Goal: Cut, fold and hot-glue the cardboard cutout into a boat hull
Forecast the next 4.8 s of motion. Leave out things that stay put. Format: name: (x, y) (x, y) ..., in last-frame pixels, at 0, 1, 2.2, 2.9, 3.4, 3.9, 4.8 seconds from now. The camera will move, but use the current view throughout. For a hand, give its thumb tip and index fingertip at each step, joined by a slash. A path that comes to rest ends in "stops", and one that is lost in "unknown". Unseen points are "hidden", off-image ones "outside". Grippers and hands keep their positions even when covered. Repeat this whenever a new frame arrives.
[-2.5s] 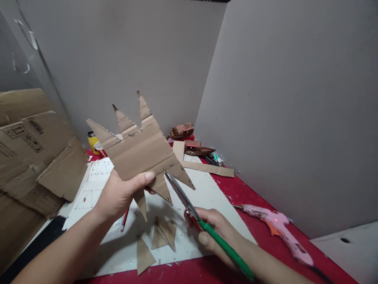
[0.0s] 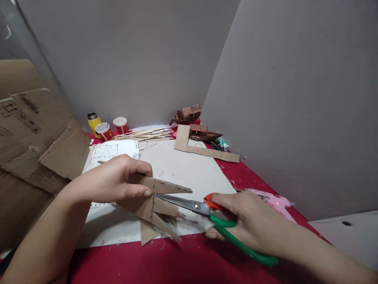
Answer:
spiked cardboard cutout: (141, 197) (154, 202) (159, 211) (161, 148) (148, 136) (118, 123) (126, 127)
green and red handled scissors: (211, 214) (190, 206) (190, 206) (190, 206) (184, 194) (182, 192) (196, 189)
left hand: (150, 192)/(140, 193) (168, 189)/(161, 190) (170, 198)/(167, 202) (168, 156)/(164, 146) (160, 149)/(158, 148) (127, 132)/(132, 135) (138, 140)/(137, 146)
right hand: (205, 229)/(222, 222) (193, 181)/(193, 190) (186, 209)/(178, 200) (199, 164)/(188, 166) (205, 209)/(191, 196) (205, 210)/(197, 202) (191, 206)/(194, 202)

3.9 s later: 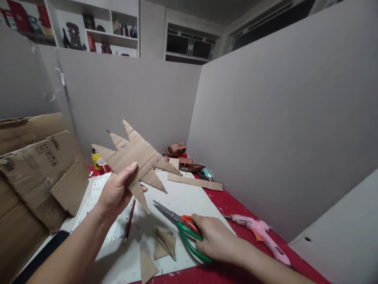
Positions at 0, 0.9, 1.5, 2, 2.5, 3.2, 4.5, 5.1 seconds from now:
spiked cardboard cutout: (133, 159) (138, 161) (144, 165) (145, 166) (145, 165) (147, 166) (152, 166) (152, 166)
green and red handled scissors: (180, 222) (190, 213) (193, 215) (194, 215) (195, 216) (196, 218) (199, 222) (200, 225)
left hand: (139, 164)/(142, 166) (146, 170)/(144, 175) (154, 174)/(152, 176) (155, 174)/(154, 182) (155, 175)/(151, 180) (158, 176)/(155, 181) (162, 182)/(162, 174) (162, 184)/(161, 177)
right hand: (202, 241)/(194, 232) (187, 229)/(191, 227) (189, 225)/(196, 230) (190, 224)/(202, 231) (194, 225)/(200, 234) (192, 228)/(199, 234) (201, 231)/(201, 241) (200, 233)/(206, 245)

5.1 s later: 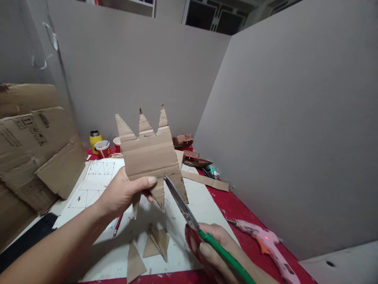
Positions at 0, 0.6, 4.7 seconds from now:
green and red handled scissors: (200, 232) (200, 233) (215, 242)
right hand: (198, 243)/(202, 254) (202, 249)/(202, 257) (223, 261)/(200, 252)

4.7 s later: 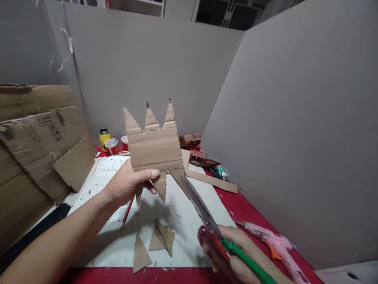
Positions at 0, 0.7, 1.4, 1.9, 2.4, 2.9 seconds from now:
green and red handled scissors: (220, 238) (212, 233) (217, 236) (215, 235) (214, 235) (216, 238)
left hand: (162, 173)/(163, 160) (163, 177)/(164, 162) (164, 179)/(163, 169) (164, 177)/(164, 161) stops
right hand: (227, 257)/(204, 248) (222, 242)/(205, 255) (230, 243)/(210, 263) unknown

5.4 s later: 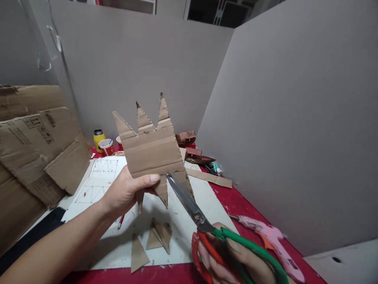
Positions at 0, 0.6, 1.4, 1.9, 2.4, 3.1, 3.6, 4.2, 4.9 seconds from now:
spiked cardboard cutout: (152, 154) (152, 154) (152, 154) (144, 146) (148, 150) (143, 148) (150, 153) (153, 156) (152, 157)
green and red handled scissors: hidden (211, 230) (212, 233) (213, 248) (208, 235) (202, 235) (201, 229) stops
left hand: (161, 178)/(161, 164) (161, 178)/(160, 167) (160, 177)/(158, 151) (156, 172)/(150, 144) (158, 173)/(153, 146) (154, 167)/(147, 143) (159, 172)/(156, 151) (162, 174)/(160, 154) (161, 174)/(158, 155)

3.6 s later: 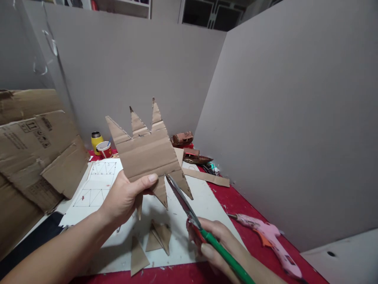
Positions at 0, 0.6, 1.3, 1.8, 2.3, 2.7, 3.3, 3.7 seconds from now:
spiked cardboard cutout: (148, 155) (151, 157) (150, 158) (148, 157) (149, 157) (143, 153) (151, 159) (182, 201)
green and red handled scissors: (200, 229) (199, 229) (199, 228) (200, 229) (201, 229) (199, 232) (178, 210) (202, 228)
left hand: (158, 174)/(154, 153) (161, 175)/(158, 156) (160, 176)/(156, 156) (159, 174)/(155, 153) (159, 175)/(155, 156) (153, 171)/(148, 151) (158, 171)/(157, 160) (182, 208)/(179, 210)
right hand: (198, 244)/(197, 247) (197, 242)/(205, 250) (202, 246)/(200, 248) (200, 244)/(202, 249) (199, 245)/(206, 254) (196, 250)/(206, 253) (186, 216)/(186, 215) (201, 206)/(193, 212)

